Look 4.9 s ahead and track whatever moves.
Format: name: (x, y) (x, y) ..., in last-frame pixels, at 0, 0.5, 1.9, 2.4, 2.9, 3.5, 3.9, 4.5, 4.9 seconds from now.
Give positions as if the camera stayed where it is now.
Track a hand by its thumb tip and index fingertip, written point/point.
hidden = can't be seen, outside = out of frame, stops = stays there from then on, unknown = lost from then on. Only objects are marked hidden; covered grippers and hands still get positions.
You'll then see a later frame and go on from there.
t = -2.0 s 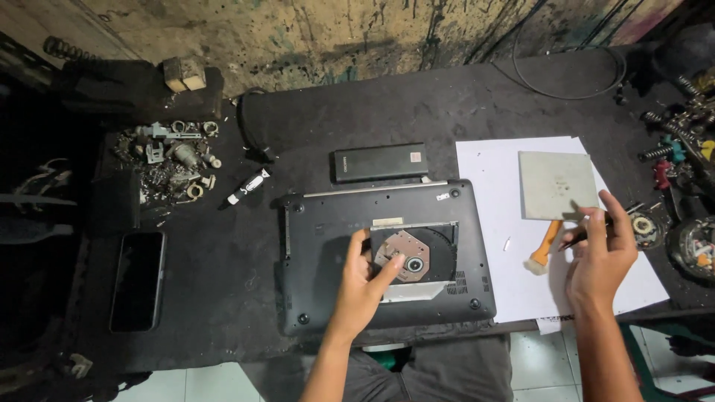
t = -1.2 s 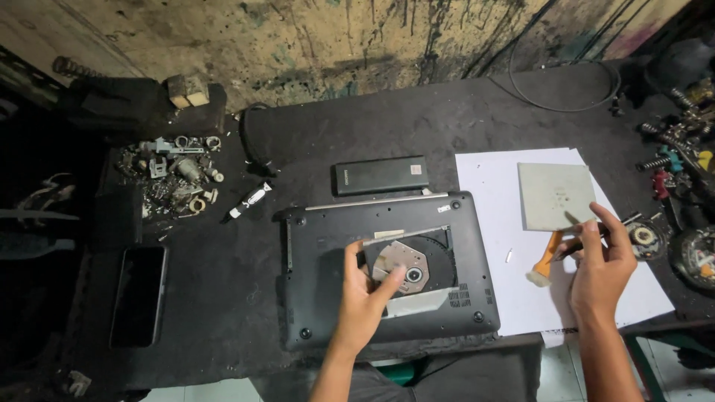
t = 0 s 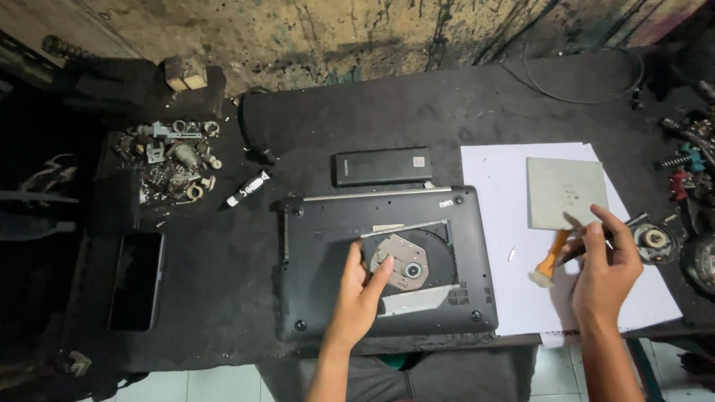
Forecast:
left hand: (389, 260)/(387, 238) (401, 271)/(383, 229) (396, 268)/(383, 234) (386, 260)/(384, 234) (379, 256)/(384, 236) (394, 265)/(374, 227) (386, 261)/(365, 226) (390, 264)/(368, 238) (399, 272)/(368, 244)

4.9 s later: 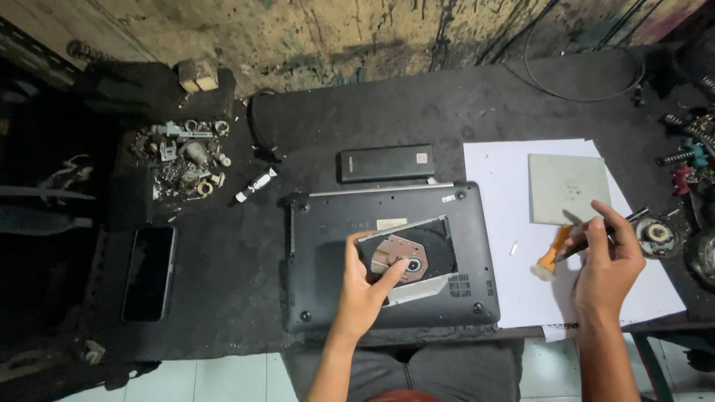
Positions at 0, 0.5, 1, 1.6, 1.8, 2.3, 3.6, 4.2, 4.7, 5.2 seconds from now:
black precision screwdriver: (603, 234) (601, 234) (601, 236) (600, 236) (599, 237) (599, 236) (600, 236) (601, 235) (611, 235) (623, 210)
left hand: (401, 263)/(371, 236) (391, 258)/(360, 235) (399, 261)/(377, 227) (396, 264)/(366, 238) (390, 259)/(369, 228) (383, 254)/(373, 228) (388, 254)/(380, 227) (378, 249)/(375, 226) (373, 257)/(366, 241) (404, 302)/(362, 249)
right hand: (596, 219)/(592, 205) (594, 220)/(590, 205) (594, 220)/(591, 206) (593, 221)/(590, 206) (592, 221)/(590, 207) (594, 221)/(590, 207) (593, 220)/(590, 207) (594, 221)/(590, 207) (612, 225)/(627, 199) (620, 202)/(622, 206)

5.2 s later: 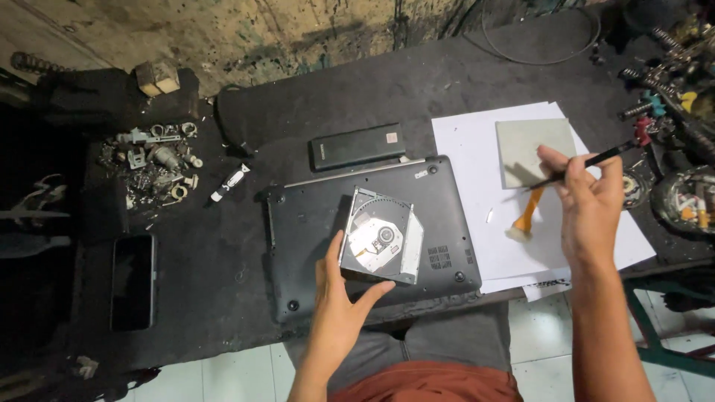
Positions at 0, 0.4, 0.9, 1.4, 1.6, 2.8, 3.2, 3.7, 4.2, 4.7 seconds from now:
black precision screwdriver: (583, 164) (634, 172) (464, 251) (456, 253) (453, 253) (428, 238) (418, 244) (416, 253) (410, 240) (401, 272)
dark gray screwdriver bit: (518, 188) (565, 169) (416, 248) (410, 250) (412, 251) hidden hidden hidden hidden hidden
left hand: (384, 279)/(339, 234) (388, 282)/(351, 260) (389, 293)/(362, 226) (395, 289)/(366, 218) stops
right hand: (579, 157)/(582, 161) (628, 164)/(615, 169) (450, 248)/(448, 249) (438, 254)/(440, 246) (435, 255)/(438, 247) (416, 251)/(417, 235) (421, 254)/(428, 229) (408, 261)/(407, 243) (418, 256)/(419, 225) (411, 280)/(409, 269)

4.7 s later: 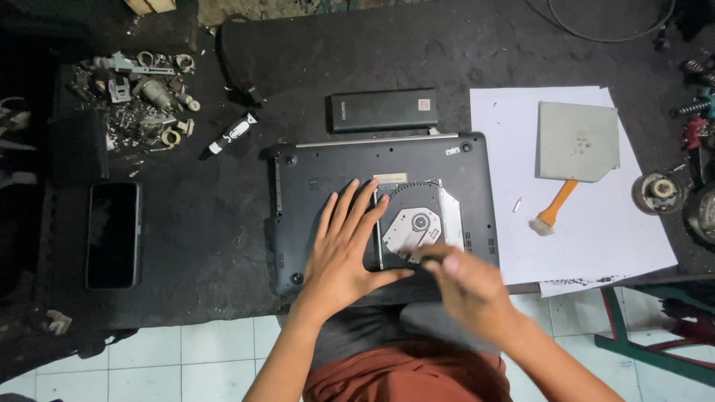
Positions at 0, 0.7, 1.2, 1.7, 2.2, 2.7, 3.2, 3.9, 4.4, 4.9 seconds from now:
black precision screwdriver: (430, 260) (426, 263) (455, 232) (449, 232) (508, 226) (453, 245) (444, 248) (542, 217) (431, 306) (426, 307)
dark gray screwdriver bit: hidden hidden hidden hidden (466, 225) hidden hidden (482, 241) (500, 270) (526, 310)
left hand: (413, 274)/(389, 196) (413, 273)/(393, 198) (413, 269)/(392, 196) (412, 270)/(395, 198) (408, 267)/(395, 197) (408, 267)/(395, 197) (408, 267)/(395, 198) (406, 258)/(383, 196) (433, 306)/(434, 270) (407, 312)/(413, 306)
right hand: (434, 267)/(448, 261) (444, 261)/(438, 254) (457, 240)/(478, 232) (448, 239)/(478, 217) (486, 229)/(544, 228) (443, 249)/(487, 238) (444, 255)/(477, 248) (533, 221)/(598, 188) (451, 319)/(442, 303) (469, 317)/(475, 315)

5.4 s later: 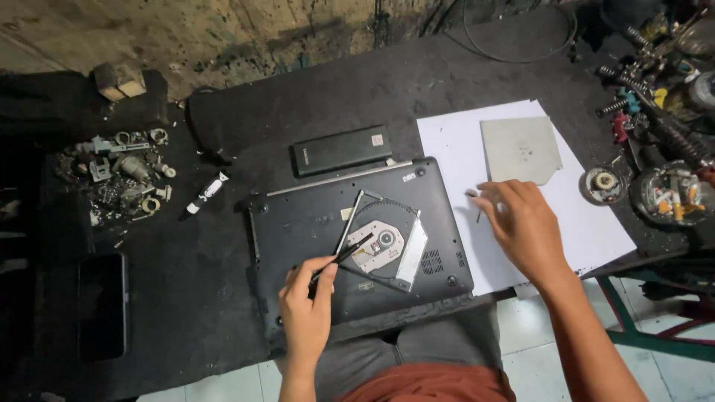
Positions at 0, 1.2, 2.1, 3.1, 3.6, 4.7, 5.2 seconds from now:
black precision screwdriver: (338, 258) (346, 260) (350, 259) (420, 226) (406, 182) (395, 190) (402, 188)
silver screwdriver bit: hidden (464, 221) (385, 246) hidden hidden hidden hidden
left hand: (332, 268)/(336, 261) (335, 269)/(342, 262) (336, 270)/(341, 261) (383, 269)/(343, 233) (369, 255)/(354, 216) (369, 254)/(363, 240) (367, 255)/(370, 249)
right hand: (482, 204)/(482, 194) (469, 223)/(470, 215) (392, 247)/(402, 232) (427, 239)/(428, 237) (397, 208)/(428, 136) (385, 213)/(407, 151) (392, 210)/(421, 149)

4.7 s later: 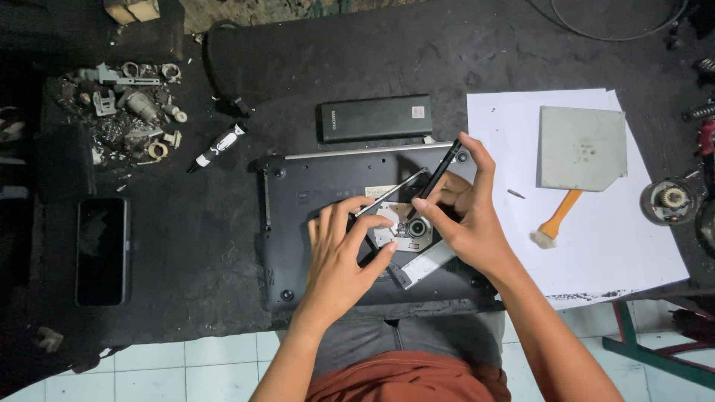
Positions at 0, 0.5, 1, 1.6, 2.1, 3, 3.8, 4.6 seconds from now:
laptop optical disc drive: (411, 229) (411, 229) (411, 229) (411, 229) (411, 229) (413, 208) (412, 162) (347, 223)
black precision screwdriver: (436, 176) (444, 175) (480, 168) (527, 217) (507, 241) (507, 241) (507, 241) hidden
left hand: (396, 245)/(391, 228) (393, 246)/(396, 239) (392, 247)/(396, 241) (389, 250)/(402, 238) (408, 277)/(395, 220) (395, 248)/(400, 214) (369, 231)/(376, 222) (326, 252)/(316, 217)
right hand: (420, 202)/(461, 134) (428, 199)/(477, 133) (454, 183)/(534, 136) (521, 247)/(572, 179) (504, 265)/(526, 220) (471, 223)/(472, 206) (491, 185)/(452, 152) (547, 182)/(492, 160)

